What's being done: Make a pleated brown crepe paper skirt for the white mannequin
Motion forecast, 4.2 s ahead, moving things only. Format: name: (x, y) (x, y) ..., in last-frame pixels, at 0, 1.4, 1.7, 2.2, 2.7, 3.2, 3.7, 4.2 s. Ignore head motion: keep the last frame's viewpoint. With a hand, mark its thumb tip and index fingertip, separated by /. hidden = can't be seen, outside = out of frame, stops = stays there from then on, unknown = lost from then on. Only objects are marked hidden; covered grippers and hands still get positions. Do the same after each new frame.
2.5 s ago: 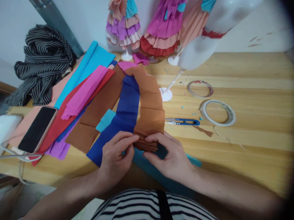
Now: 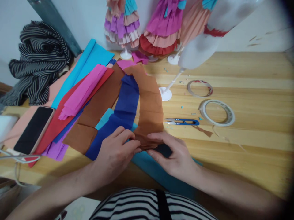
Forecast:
right hand: (150, 149)/(147, 138) (162, 140)/(155, 138) (163, 142)/(160, 133) (158, 148)/(159, 144) (160, 143)/(156, 141) (161, 144)/(157, 146) (160, 144)/(155, 135) (160, 144)/(157, 138)

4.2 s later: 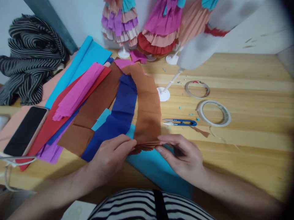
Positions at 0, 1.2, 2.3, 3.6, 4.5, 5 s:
left hand: (132, 148)/(139, 145) (129, 147)/(137, 142) (130, 160)/(140, 148) (130, 148)/(136, 144) (133, 143)/(133, 146) (134, 145)/(133, 150)
right hand: (158, 146)/(155, 140) (158, 145)/(153, 147) (153, 145)/(152, 143) (155, 147)/(153, 149) (158, 147)/(156, 150) (156, 144)/(158, 146)

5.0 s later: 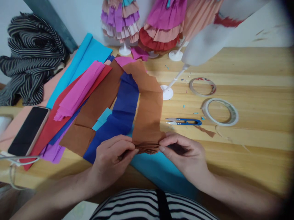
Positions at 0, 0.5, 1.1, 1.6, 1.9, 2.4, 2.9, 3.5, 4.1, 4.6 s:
left hand: (136, 146)/(135, 151) (132, 146)/(138, 141) (132, 142)/(134, 140) (133, 143)/(134, 142) (134, 147)/(136, 146) (131, 145)/(134, 141) (136, 146)/(134, 150) (135, 146)/(134, 152) (135, 146)/(134, 149) (135, 146)/(132, 153)
right hand: (159, 145)/(161, 147) (159, 143)/(156, 142) (162, 145)/(159, 150) (161, 143)/(157, 140) (162, 141)/(157, 140) (162, 143)/(157, 143) (158, 144)/(163, 147) (157, 144)/(162, 145) (162, 145)/(164, 147) (163, 145)/(165, 148)

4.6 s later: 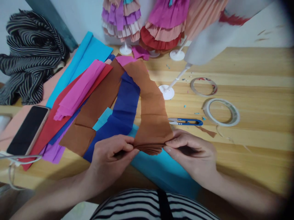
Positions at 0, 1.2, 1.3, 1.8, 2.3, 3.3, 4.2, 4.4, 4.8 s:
left hand: (137, 147)/(133, 153) (129, 148)/(138, 146) (130, 146)/(137, 146) (133, 143)/(136, 147) (128, 151)/(138, 150) (135, 145)/(138, 149) (136, 147)/(137, 150) (137, 151)/(138, 153) (137, 149)/(138, 155)
right hand: (164, 145)/(167, 149) (168, 141)/(165, 143) (168, 140)/(166, 143) (169, 142)/(170, 148) (166, 147)/(167, 136) (165, 152)/(165, 140) (168, 145)/(166, 149) stops

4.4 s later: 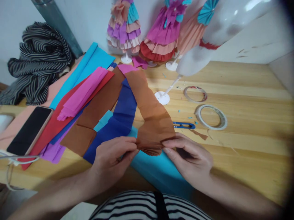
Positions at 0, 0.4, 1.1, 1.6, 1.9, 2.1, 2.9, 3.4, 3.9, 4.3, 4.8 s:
brown crepe paper strip with pleated end: (153, 112) (148, 113) (148, 112) (148, 111) (150, 111) (150, 111) (148, 111) stops
left hand: (136, 149)/(137, 151) (136, 147)/(137, 152) (133, 145)/(142, 147) (132, 143)/(141, 138) (130, 139)/(139, 136) (131, 138)/(139, 138) (131, 140)/(139, 135) (129, 140)/(137, 138) (132, 139)/(137, 140) (133, 143)/(136, 145) (133, 142)/(135, 149)
right hand: (164, 145)/(163, 148) (163, 145)/(164, 148) (162, 143)/(161, 142) (162, 139)/(159, 141) (164, 144)/(158, 144) (162, 141)/(158, 142) (161, 140)/(157, 139) (160, 139)/(156, 137) (161, 139)/(159, 140) (159, 140)/(163, 143) (158, 139)/(163, 143)

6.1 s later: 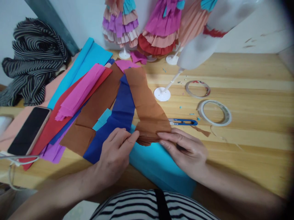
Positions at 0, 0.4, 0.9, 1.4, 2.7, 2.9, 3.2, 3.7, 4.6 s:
brown crepe paper strip with pleated end: (147, 108) (147, 107) (147, 107) (147, 108) (145, 107) (145, 106) (143, 105) (143, 106) (133, 109)
left hand: (129, 138)/(141, 134) (127, 139)/(139, 136) (130, 138)/(136, 136) (131, 141)/(138, 140) (135, 142)/(142, 141) (133, 140)/(139, 139) (123, 134)/(130, 134) (122, 135)/(128, 135) (126, 121)/(119, 118)
right hand: (161, 139)/(155, 135) (161, 138)/(156, 137) (160, 137)/(159, 141) (159, 138)/(152, 132) (151, 140)/(148, 144) (154, 138)/(152, 141) (170, 131)/(168, 130) (180, 126)/(174, 124) (141, 170)/(129, 139)

